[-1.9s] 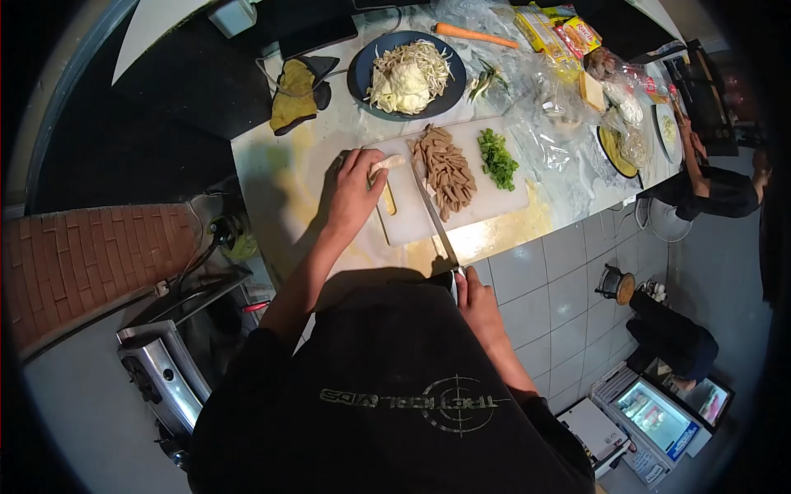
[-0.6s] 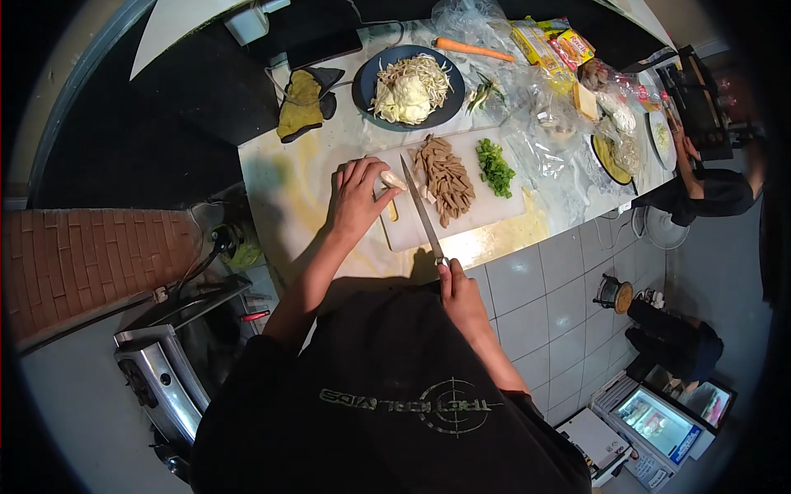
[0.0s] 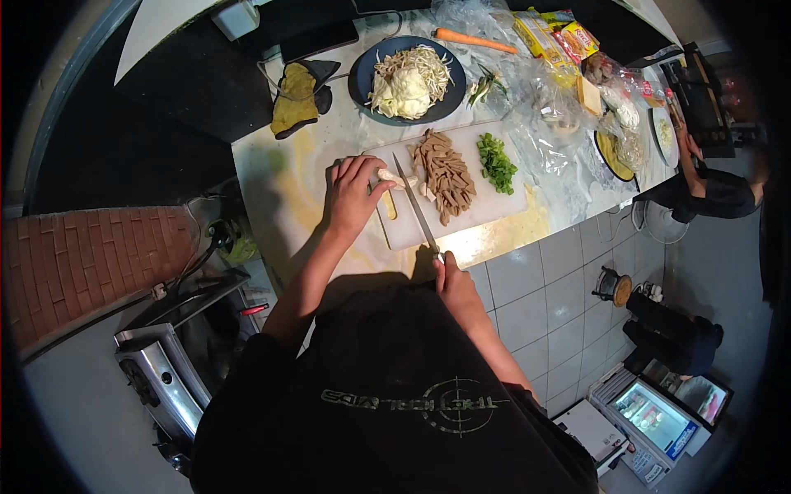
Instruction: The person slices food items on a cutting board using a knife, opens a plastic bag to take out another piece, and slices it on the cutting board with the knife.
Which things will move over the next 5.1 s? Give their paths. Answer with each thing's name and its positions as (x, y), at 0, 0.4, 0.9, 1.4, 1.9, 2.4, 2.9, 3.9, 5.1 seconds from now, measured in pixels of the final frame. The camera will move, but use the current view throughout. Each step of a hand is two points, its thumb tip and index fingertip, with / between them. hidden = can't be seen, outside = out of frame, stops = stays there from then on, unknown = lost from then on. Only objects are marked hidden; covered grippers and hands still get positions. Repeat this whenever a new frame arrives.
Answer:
long kitchen knife: (419, 212) (428, 218) (443, 222) (430, 225) (428, 223) (425, 221) (424, 221) (430, 220) (416, 205)
pale sausage piece: (391, 178) (381, 161) stops
left hand: (392, 182)/(382, 165) (382, 167)/(376, 147) (406, 194)/(401, 182) (402, 204)/(397, 193) (403, 201)/(400, 187) (404, 201)/(400, 188) (402, 200)/(400, 189) (405, 201)/(400, 187) (374, 156)/(369, 147)
right hand: (436, 258)/(444, 264) (445, 270)/(453, 273) (458, 274)/(460, 279) (447, 274)/(454, 281) (445, 271)/(451, 277) (443, 270)/(449, 275) (441, 269)/(447, 274) (449, 267)/(456, 269) (435, 247)/(441, 255)

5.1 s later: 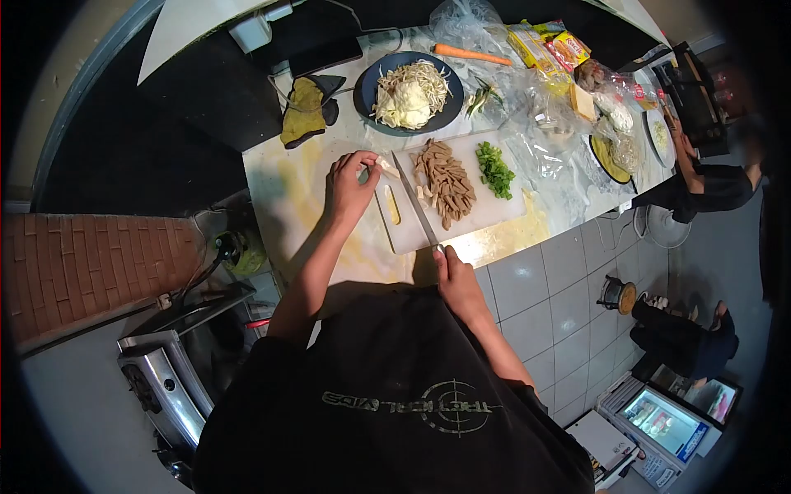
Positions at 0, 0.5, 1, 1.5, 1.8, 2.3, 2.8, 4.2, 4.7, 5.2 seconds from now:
left hand: (378, 164)/(373, 155) (383, 197)/(373, 168) (392, 189)/(382, 159) (394, 187)/(384, 161) (395, 187)/(385, 159) (393, 185)/(383, 163) (393, 184)/(384, 162) (393, 182)/(381, 162) (394, 168)/(385, 147) (462, 181)/(455, 164)

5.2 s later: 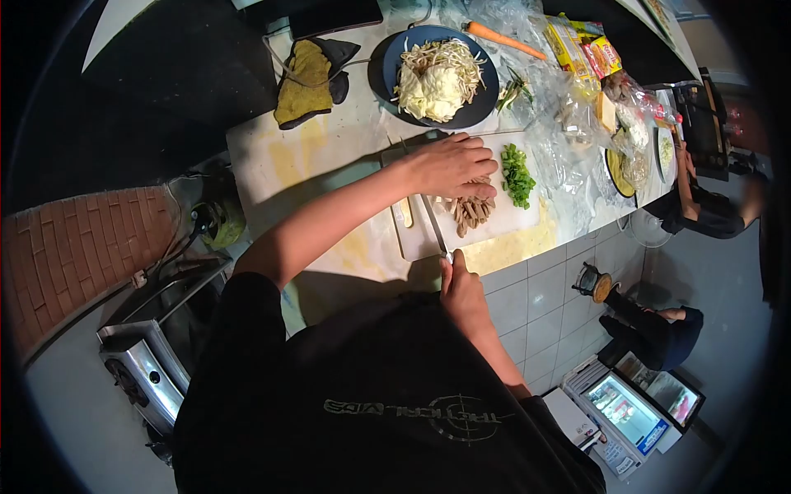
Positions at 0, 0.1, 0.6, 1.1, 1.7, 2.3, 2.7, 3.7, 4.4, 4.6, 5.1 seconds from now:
long kitchen knife: (431, 215) (430, 214) (430, 216) (427, 216) (426, 211) (420, 202) (432, 208) (438, 226) (438, 221) (439, 226) (433, 227)
pale sausage piece: hidden hidden hidden hidden hidden (400, 177) (405, 174) (410, 196) stops
left hand: (493, 196)/(485, 173) (491, 194)/(481, 170) (488, 186)/(475, 166) (487, 188)/(478, 166) (483, 186)/(477, 163) (396, 188)/(387, 165) (402, 183)/(393, 155) (407, 202)/(407, 177) stops
right hand: (441, 258)/(452, 256) (439, 259)/(449, 258) (439, 261)/(450, 259) (435, 261)/(447, 258) (438, 255)/(450, 251) (444, 251)/(455, 246) (455, 259)/(460, 260) (459, 279)/(463, 284) (455, 275)/(461, 278) (457, 280)/(462, 284) (450, 277)/(459, 279)

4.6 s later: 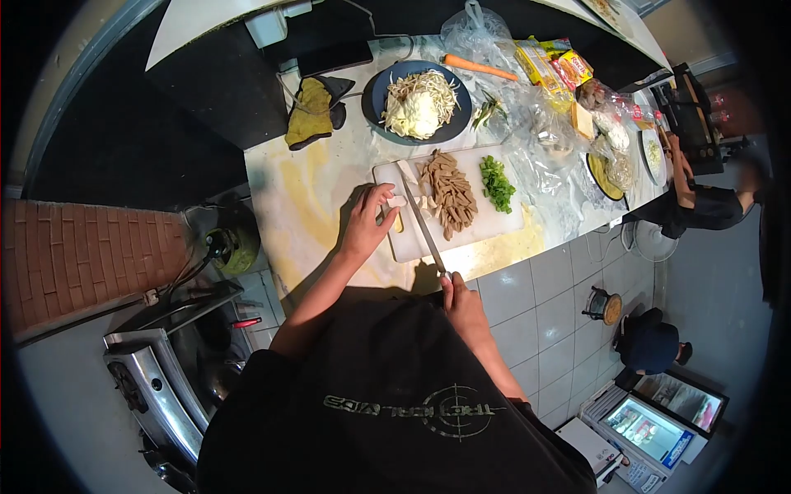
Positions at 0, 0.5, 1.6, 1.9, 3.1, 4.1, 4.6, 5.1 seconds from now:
pale sausage piece: (397, 201) (394, 203) (399, 198) (399, 197) (400, 197) (413, 190) hidden hidden
pale sausage half: (407, 172) (407, 172) (407, 172) (407, 172) (407, 172) (411, 168) (404, 171) (389, 169)
left hand: (396, 208)/(391, 184) (396, 207)/(390, 183) (402, 202)/(396, 183) (401, 202)/(396, 182) (401, 199)/(394, 181) (401, 174)/(407, 147) (393, 178)/(397, 160) (382, 174)/(381, 160)

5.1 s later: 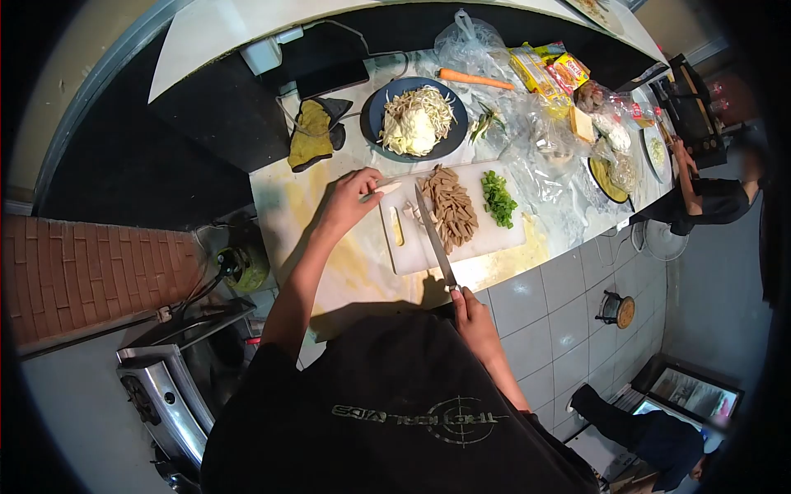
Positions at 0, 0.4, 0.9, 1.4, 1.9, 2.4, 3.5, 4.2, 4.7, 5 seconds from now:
long kitchen knife: (435, 238) (411, 224) (409, 225) (408, 224) (411, 226) (408, 228) (411, 230) (410, 229) (410, 228) (428, 235)
right hand: (455, 288)/(457, 299) (430, 270)/(436, 281) (428, 271)/(438, 277) (424, 267)/(436, 269) (429, 269)/(439, 276) (426, 271)/(436, 278) (430, 274)/(438, 281) (429, 271)/(437, 279) (429, 267)/(439, 274) (448, 282)/(455, 289)

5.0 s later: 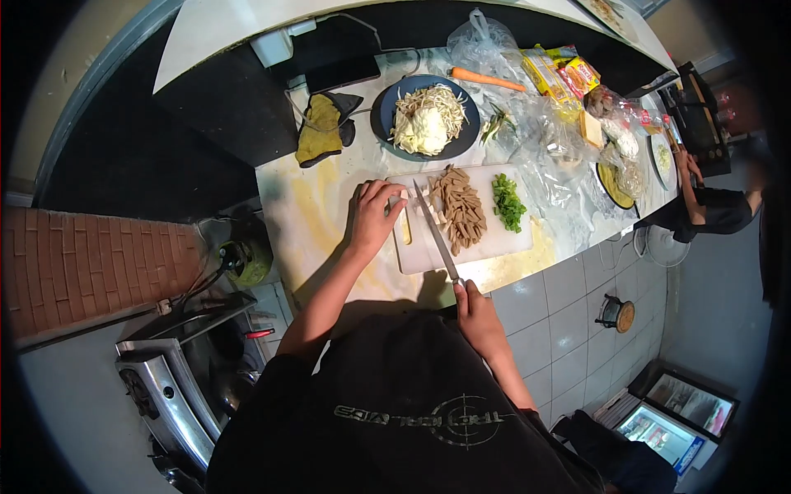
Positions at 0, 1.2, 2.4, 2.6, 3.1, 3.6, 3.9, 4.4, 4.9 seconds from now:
long kitchen knife: (438, 236) (528, 228) (528, 187) (544, 200) stops
clear plastic bag of pale sausages: (561, 152) (561, 152) (561, 152) (561, 152) (566, 151) (557, 162) (563, 163) (566, 167) (559, 162)
left hand: (401, 199)/(400, 185) (389, 239)/(384, 219) (443, 214)/(440, 193) (534, 196)/(541, 167) (562, 176)/(560, 171) (559, 199)/(561, 196) (558, 196)/(563, 193) (556, 202)/(559, 195) (553, 201)/(564, 199)
right hand: (457, 284)/(463, 291) (535, 267)/(540, 270) (559, 218)/(561, 194) (556, 222)/(557, 193) (567, 216)/(581, 189) (571, 231)/(573, 201) (572, 228)/(572, 198) (568, 229)/(576, 201) (562, 219)/(565, 195)

